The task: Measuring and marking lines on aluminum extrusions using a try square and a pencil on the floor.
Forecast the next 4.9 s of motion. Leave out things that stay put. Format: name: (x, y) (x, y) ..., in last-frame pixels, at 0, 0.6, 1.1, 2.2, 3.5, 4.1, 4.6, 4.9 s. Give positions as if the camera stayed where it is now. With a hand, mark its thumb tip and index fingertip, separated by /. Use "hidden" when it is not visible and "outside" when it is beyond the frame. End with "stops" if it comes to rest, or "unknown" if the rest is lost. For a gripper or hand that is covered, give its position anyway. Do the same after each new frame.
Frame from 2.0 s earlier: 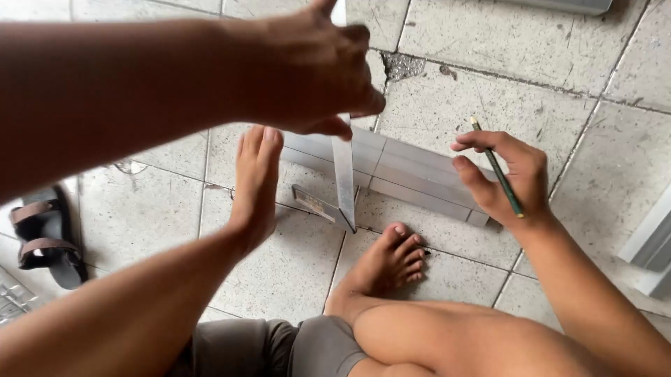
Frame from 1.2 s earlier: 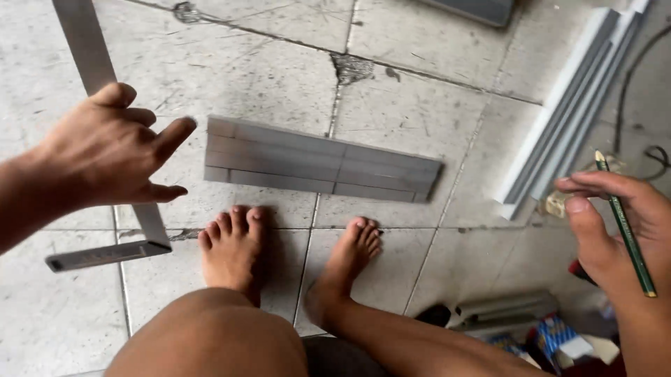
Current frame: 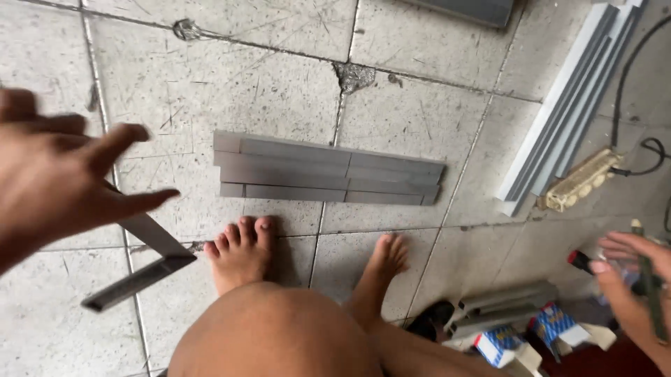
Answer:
metal try square: (142, 227) (484, 223) (473, 177) (445, 147) (448, 142) (447, 146) stops
green pencil: (650, 285) (453, 258) stops
bunch of marked aluminum extrusions: (335, 173) (335, 173) (335, 173) (285, 164) stops
left hand: (163, 194)/(138, 123) (530, 175)/(508, 178) (400, 216)/(440, 129) (396, 193)/(432, 152) (397, 199)/(432, 181) (390, 198)/(423, 180) stops
right hand: (600, 241)/(636, 203) (516, 255)/(486, 216) (460, 215)/(455, 204) (427, 208)/(446, 174) (424, 211)/(440, 168) stops

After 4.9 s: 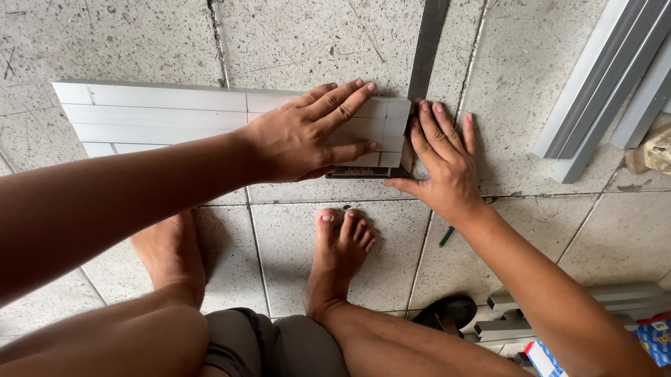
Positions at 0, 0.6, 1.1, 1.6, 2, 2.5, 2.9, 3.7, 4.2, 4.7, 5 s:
metal try square: (418, 90) (421, 93) (420, 91) (419, 88) (418, 86) (418, 82) (418, 81) (418, 79) (420, 83) (420, 89) (446, 103)
bunch of marked aluminum extrusions: (237, 119) (247, 126) (246, 127) (246, 130) (247, 129) (245, 129) (244, 130) (241, 131) (243, 133) (235, 117) (235, 117)
left hand: (327, 164)/(369, 144) (338, 167)/(385, 128) (341, 167)/(388, 110) (343, 164)/(382, 119) (347, 161)/(379, 113) (345, 162)/(380, 109) (345, 161)/(379, 109) (341, 166)/(384, 135) (349, 158)/(362, 150) (346, 166)/(366, 141) (286, 136)/(338, 96)
right hand: (380, 182)/(407, 123) (385, 183)/(410, 123) (381, 184)/(423, 97) (380, 183)/(420, 98) (379, 184)/(419, 97) (377, 183)/(413, 103) (375, 183)/(408, 105) (375, 185)/(407, 106) (378, 185)/(408, 105) (388, 179)/(413, 112) (412, 194)/(443, 121)

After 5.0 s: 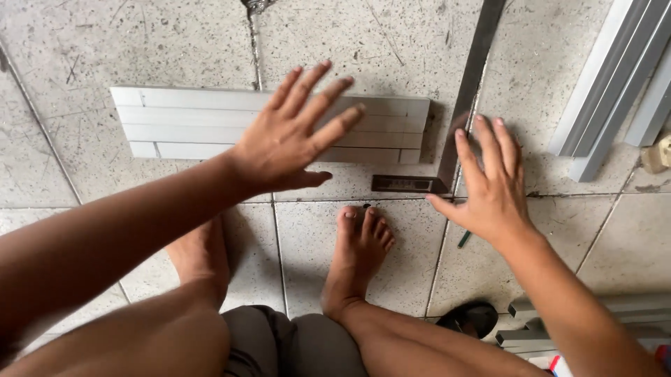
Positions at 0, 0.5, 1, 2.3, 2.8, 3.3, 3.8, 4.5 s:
metal try square: (461, 110) (457, 99) (475, 107) outside (18, 121) outside (56, 138) hidden
left hand: (307, 141)/(361, 102) (173, 187)/(110, 161) (133, 192)/(63, 168) (74, 185)/outside (102, 169)/outside (51, 136)/outside (132, 169)/(5, 90) unknown
right hand: (428, 199)/(459, 127) (422, 169)/(469, 153) (453, 179)/(470, 174) (498, 197)/(484, 152) (182, 131)/(324, 120) (359, 89)/(462, 28) (472, 222)/(481, 171) (415, 161)/(432, 132)

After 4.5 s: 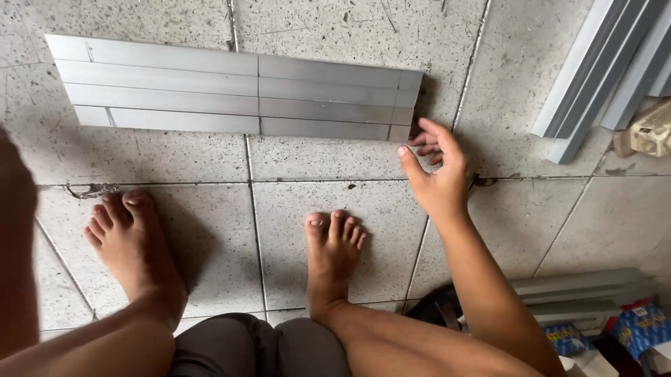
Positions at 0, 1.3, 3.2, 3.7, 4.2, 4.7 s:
green pencil: (472, 186) (472, 186) (458, 202) (494, 230) hidden hidden
bunch of marked aluminum extrusions: (250, 94) (247, 100) (252, 111) stops
right hand: (402, 152)/(419, 122) (399, 152)/(410, 131) (461, 201)/(483, 189) (498, 229)/(497, 211) (280, 176)/(334, 145) (107, 0)/outside

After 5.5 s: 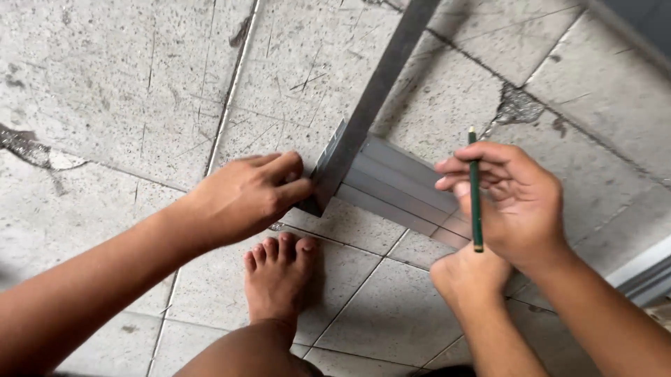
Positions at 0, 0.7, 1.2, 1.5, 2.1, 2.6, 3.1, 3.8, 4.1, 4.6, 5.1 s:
metal try square: (362, 120) (386, 113) (377, 120) (375, 124) stops
green pencil: (475, 191) (449, 190) (435, 182) (433, 181) (428, 183) (429, 183) (431, 183) (430, 184) (431, 184) (429, 186) (423, 186)
left hand: (287, 193)/(301, 187) (316, 211)/(388, 103) (319, 208)/(385, 94) (321, 209)/(386, 92) (323, 206)/(385, 92) (319, 209)/(385, 90) stops
right hand: (456, 195)/(464, 157) (421, 171)/(402, 170) (411, 170)/(410, 155) (406, 168)/(403, 156) (401, 169)/(400, 157) (403, 169)/(402, 158) (405, 170)/(403, 158) (404, 170)/(403, 157) (403, 171)/(403, 159) (402, 172)/(402, 160) (396, 170)/(398, 159)

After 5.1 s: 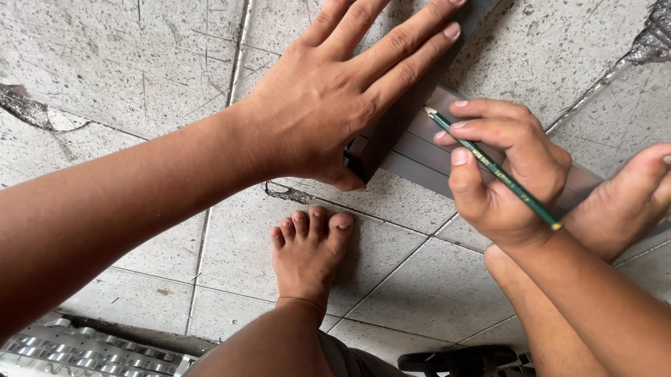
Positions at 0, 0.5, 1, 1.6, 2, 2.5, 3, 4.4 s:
metal try square: (430, 80) (429, 81) (391, 76) (433, 82) (434, 86) (438, 88) stops
green pencil: (493, 168) (406, 275) (491, 215) (501, 192) (500, 193) (491, 190) (483, 188) (480, 204)
left hand: (347, 188)/(453, 31) (352, 191)/(455, 32) (328, 186)/(416, 12) (351, 193)/(451, 49) (353, 200)/(451, 42) (356, 198)/(458, 43) (355, 202)/(456, 44) (356, 200)/(453, 50)
right hand: (457, 143)/(461, 128) (383, 257)/(371, 245) (469, 194)/(468, 173) (475, 172)/(479, 148) (474, 171)/(479, 149) (466, 168)/(469, 145) (461, 166)/(458, 145) (456, 186)/(453, 167)

